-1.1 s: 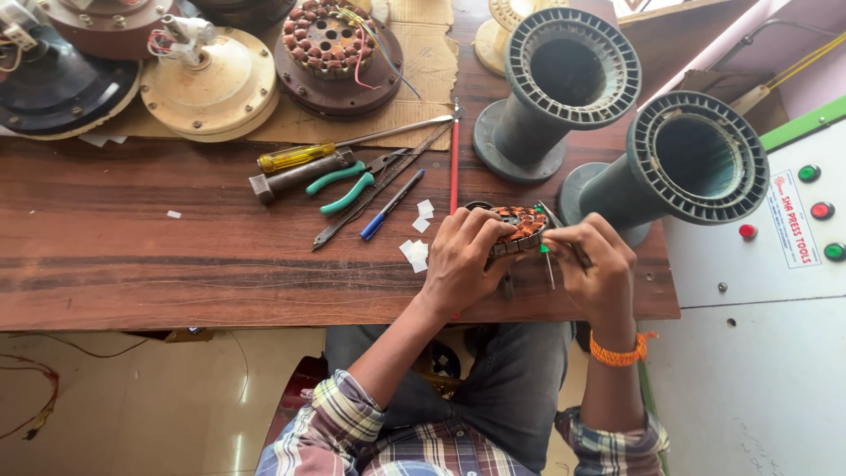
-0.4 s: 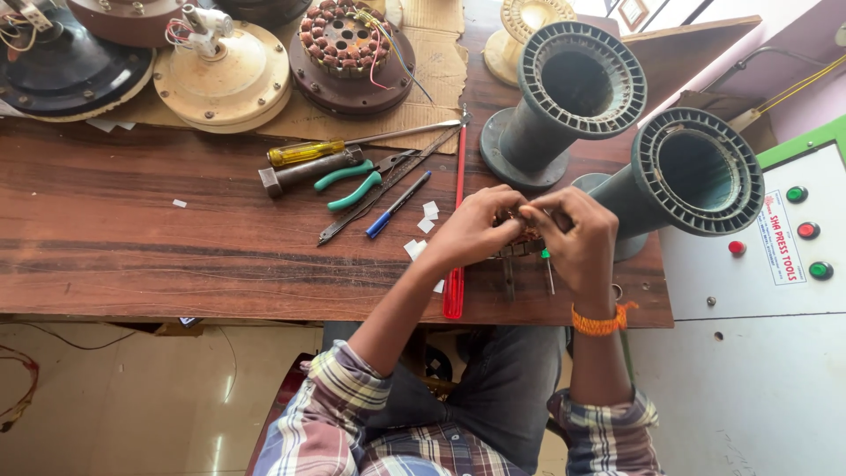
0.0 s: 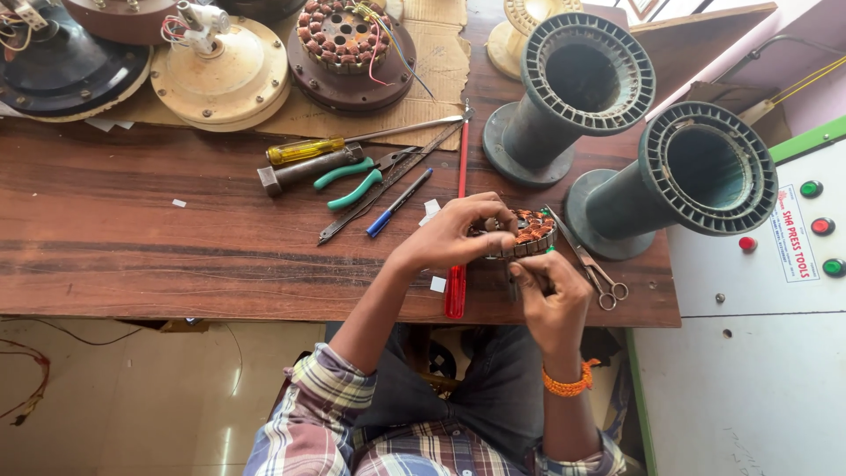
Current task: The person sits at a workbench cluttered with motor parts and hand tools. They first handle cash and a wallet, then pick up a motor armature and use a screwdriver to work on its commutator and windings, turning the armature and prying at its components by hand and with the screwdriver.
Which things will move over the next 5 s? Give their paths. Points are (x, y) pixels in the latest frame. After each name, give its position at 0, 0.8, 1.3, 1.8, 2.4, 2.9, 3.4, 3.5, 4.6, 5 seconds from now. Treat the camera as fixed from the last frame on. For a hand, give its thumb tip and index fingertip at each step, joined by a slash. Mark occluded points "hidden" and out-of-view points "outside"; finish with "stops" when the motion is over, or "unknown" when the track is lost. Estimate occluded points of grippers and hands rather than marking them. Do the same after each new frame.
left hand: (513, 239)/(513, 227) (521, 255)/(522, 222) (528, 257)/(523, 224) (509, 232)/(515, 227) (519, 260)/(518, 227) (523, 261)/(518, 227) (523, 227)/(527, 217) (509, 232)/(516, 230) (525, 259)/(518, 228) (531, 222)/(529, 204)
right hand: (515, 266)/(523, 268) (563, 261)/(564, 257) (532, 211)/(531, 204) (520, 236)/(529, 235) (539, 274)/(538, 265) (529, 206)/(533, 198) (528, 207)/(539, 203) (520, 238)/(531, 236) (536, 218)/(538, 210) (531, 200)/(539, 193)

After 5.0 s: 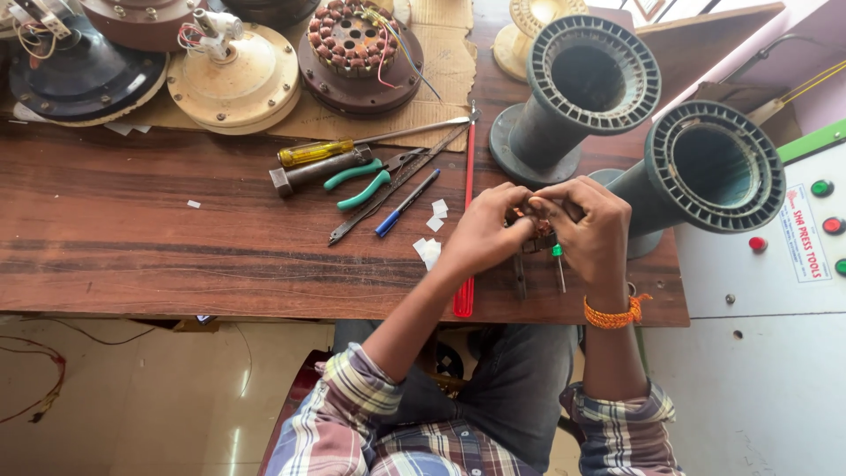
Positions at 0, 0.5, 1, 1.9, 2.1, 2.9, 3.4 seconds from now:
left hand: (537, 221)/(536, 203) (516, 232)/(519, 224) (532, 256)/(524, 226) (529, 220)/(532, 207) (535, 222)/(533, 207) (529, 267)/(530, 227) (530, 258)/(527, 228)
right hand: (538, 199)/(545, 192) (518, 263)/(526, 263) (574, 262)/(581, 263) (535, 199)/(543, 196) (531, 198)/(538, 193) (528, 279)/(531, 282) (556, 235)/(564, 232)

